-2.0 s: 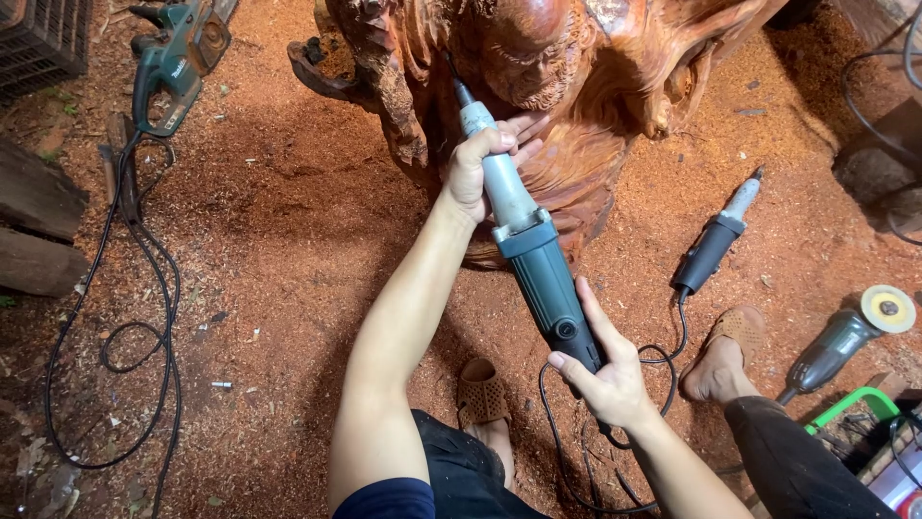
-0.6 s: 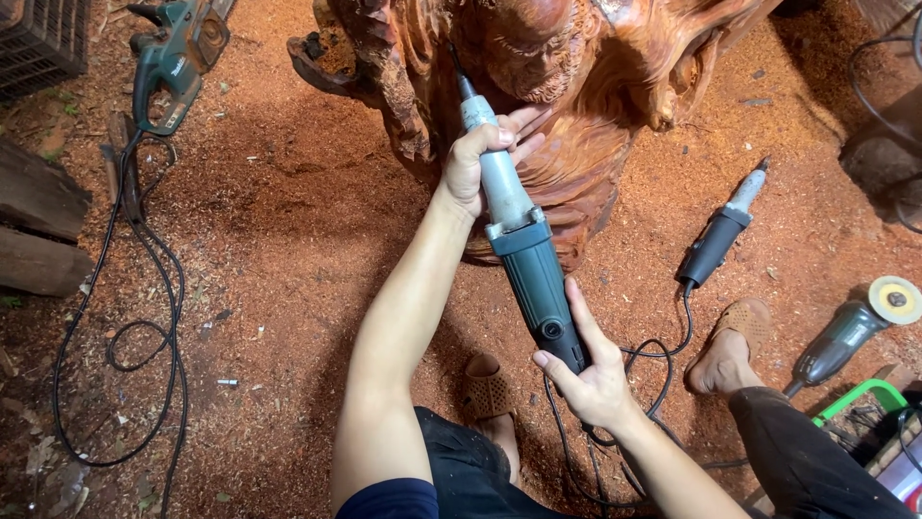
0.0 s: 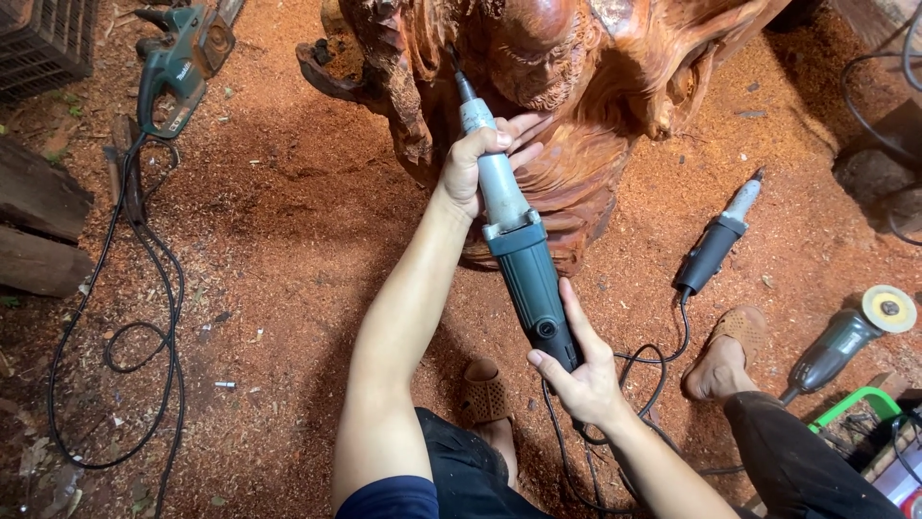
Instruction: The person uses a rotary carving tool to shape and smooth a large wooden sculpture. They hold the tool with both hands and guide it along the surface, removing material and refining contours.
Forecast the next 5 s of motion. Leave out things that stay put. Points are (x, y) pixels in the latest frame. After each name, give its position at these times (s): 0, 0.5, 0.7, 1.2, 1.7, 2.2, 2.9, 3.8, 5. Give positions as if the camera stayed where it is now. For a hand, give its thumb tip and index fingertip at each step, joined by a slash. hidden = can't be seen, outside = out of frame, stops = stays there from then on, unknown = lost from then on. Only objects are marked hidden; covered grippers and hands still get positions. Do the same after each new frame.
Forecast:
large teal and silver corded die grinder: (517, 241) (518, 293) (499, 307) (488, 244) (489, 232) (494, 233) (493, 305) (477, 312) (503, 223)
left hand: (507, 140)/(515, 140) (529, 215)/(525, 212) (517, 238)/(516, 236) (486, 150)/(498, 120) (481, 128)/(497, 115) (487, 130)/(501, 118) (505, 230)/(495, 226) (489, 248)/(485, 248) (498, 112)/(499, 99)
right hand: (534, 353)/(568, 283) (519, 389)/(539, 309) (497, 391)/(497, 349) (498, 341)/(492, 292) (496, 329)/(497, 288) (500, 329)/(499, 289) (483, 392)/(488, 343) (470, 375)/(478, 351) (513, 320)/(543, 227)

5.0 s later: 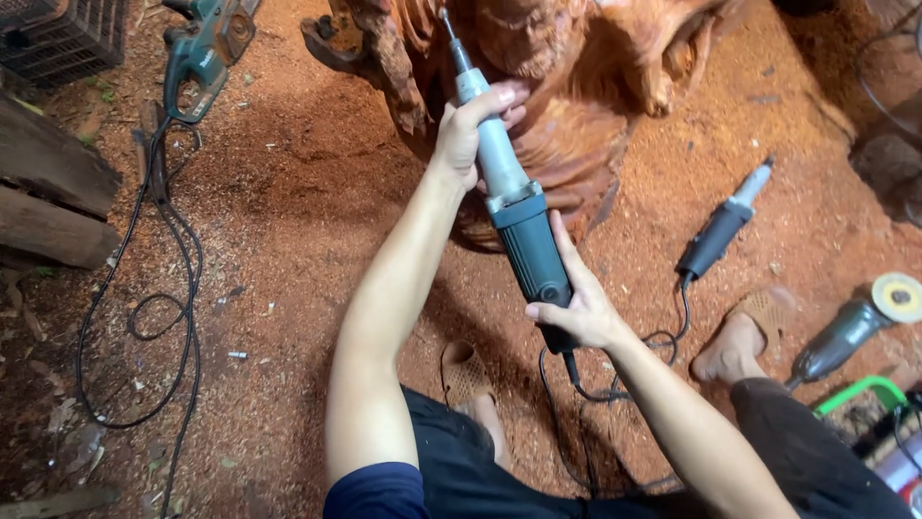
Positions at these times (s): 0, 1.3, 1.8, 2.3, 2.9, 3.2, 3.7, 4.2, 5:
large teal and silver corded die grinder: (517, 211) (523, 204) (531, 204) (535, 202) (528, 208) (529, 206) (541, 192) (551, 182) (559, 170)
left hand: (514, 99)/(516, 87) (522, 93)/(516, 96) (544, 88)/(538, 93) (551, 83)/(542, 94) (550, 84)/(542, 96) (550, 82)/(546, 90) (554, 66)/(561, 64) (554, 59)/(546, 63) (553, 23)/(549, 38)
right hand: (525, 309)/(557, 216) (530, 302)/(560, 209) (531, 306)/(571, 207) (526, 309)/(571, 206) (520, 313)/(568, 211) (520, 314)/(570, 210) (537, 304)/(582, 200) (556, 297)/(592, 189) (584, 301)/(601, 176)

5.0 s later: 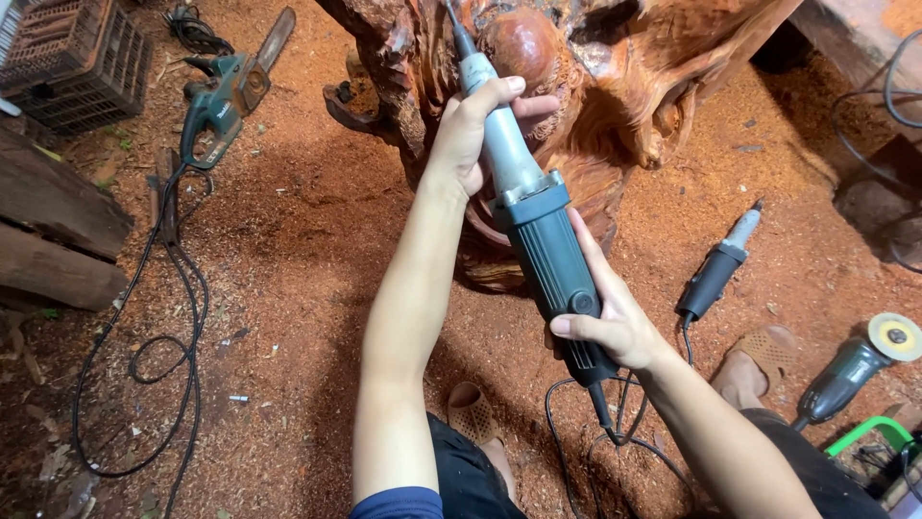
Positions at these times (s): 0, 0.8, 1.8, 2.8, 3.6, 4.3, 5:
left hand: (521, 83)/(520, 94) (514, 93)/(514, 95) (511, 115)/(514, 116) (509, 119)/(508, 129) (513, 127)/(517, 126) (507, 118)/(503, 123) (507, 121)/(504, 125)
right hand: (558, 324)/(572, 212) (556, 324)/(572, 211) (562, 331)/(574, 220) (567, 332)/(580, 220) (580, 333)/(587, 224) (561, 350)/(588, 270) (565, 350)/(589, 267)

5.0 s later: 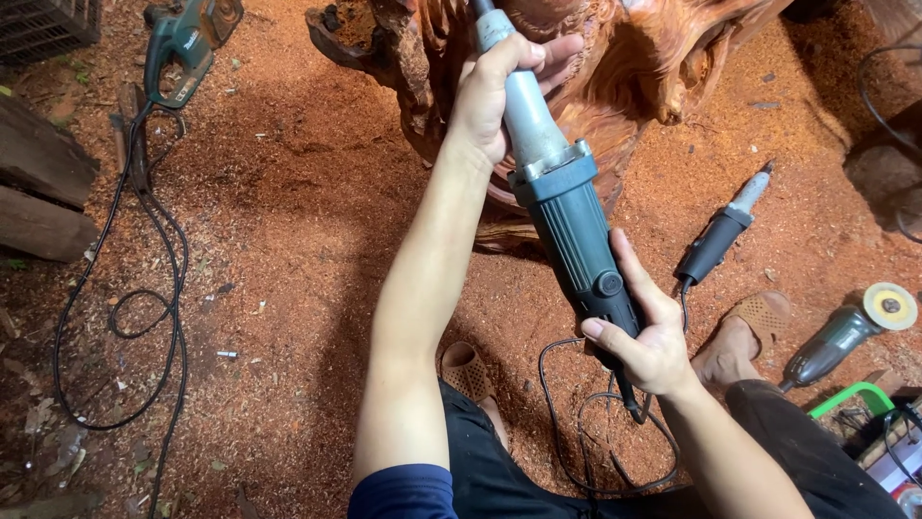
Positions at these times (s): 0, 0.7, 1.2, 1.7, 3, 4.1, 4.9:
large teal and silver corded die grinder: (555, 182) (560, 184) (551, 186) (555, 190) (555, 195) (543, 266) (533, 225)
left hand: (540, 58)/(535, 63) (535, 70)/(527, 77) (540, 48)/(549, 55) (538, 79)/(529, 85) (534, 88)/(556, 80) (542, 167)/(564, 158) (529, 115)/(556, 118)
right hand: (587, 325)/(618, 235) (599, 325)/(626, 236) (586, 327)/(617, 243) (591, 326)/(618, 245) (592, 327)/(614, 246) (559, 372)/(588, 311) (542, 341)/(577, 275)

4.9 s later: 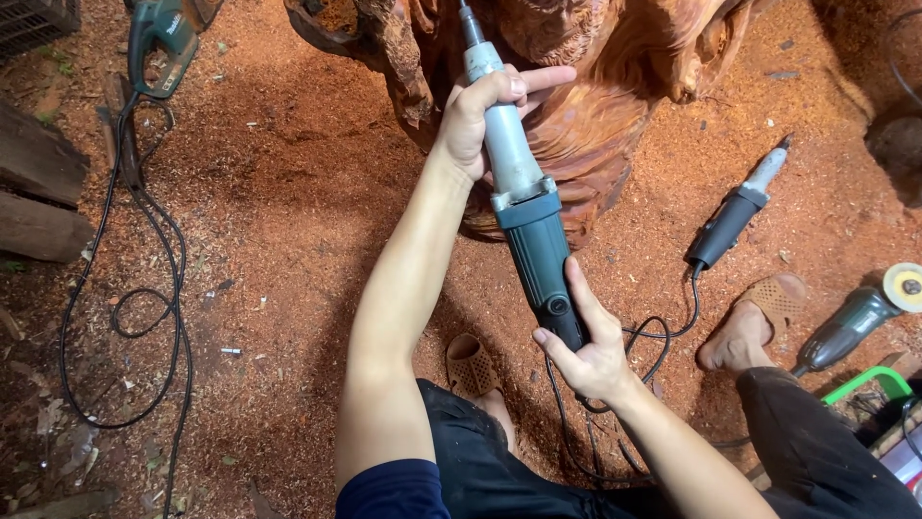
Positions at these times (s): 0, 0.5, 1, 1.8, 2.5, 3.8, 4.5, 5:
large teal and silver corded die grinder: (527, 211) (521, 209) (525, 209) (527, 203) (527, 200) (535, 197) stops
left hand: (519, 90)/(550, 92) (514, 94)/(509, 98) (520, 88)/(520, 92) (521, 81)/(515, 90) (521, 79)/(516, 87) (536, 66)/(529, 72) (537, 66)/(534, 70) (542, 55)/(541, 60)
right hand: (540, 332)/(576, 262) (535, 330)/(568, 264) (532, 330)/(570, 262) (539, 327)/(575, 256) (541, 325)/(577, 254) (544, 325)/(584, 254) (545, 327)/(587, 254) (549, 326)/(593, 252)

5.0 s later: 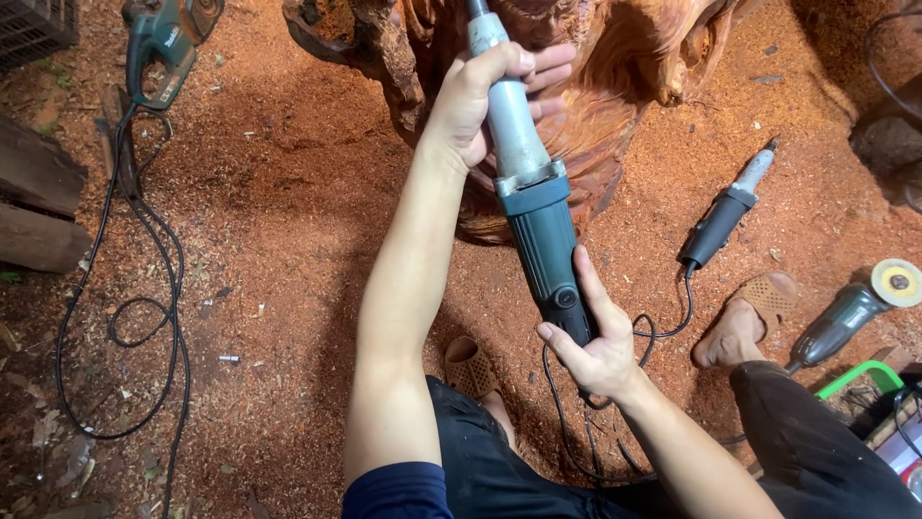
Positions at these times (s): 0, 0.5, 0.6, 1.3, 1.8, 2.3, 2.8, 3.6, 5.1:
large teal and silver corded die grinder: (534, 196) (531, 196) (530, 196) (527, 195) (483, 289) (464, 290) (526, 182) (530, 166) (564, 314)
left hand: (531, 60)/(531, 65) (526, 71)/(519, 74) (526, 71)/(518, 76) (525, 68)/(528, 70) (493, 210)/(502, 202) (464, 216)/(466, 213) (531, 30)/(521, 52) (535, 16)/(532, 22) (581, 233)/(579, 234)
right hand: (544, 325)/(586, 252) (545, 329)/(584, 253) (544, 330)/(583, 253) (540, 339)/(582, 256) (481, 378)/(502, 301) (472, 378)/(474, 307) (541, 328)/(570, 243) (544, 319)/(584, 226) (566, 407)/(557, 376)

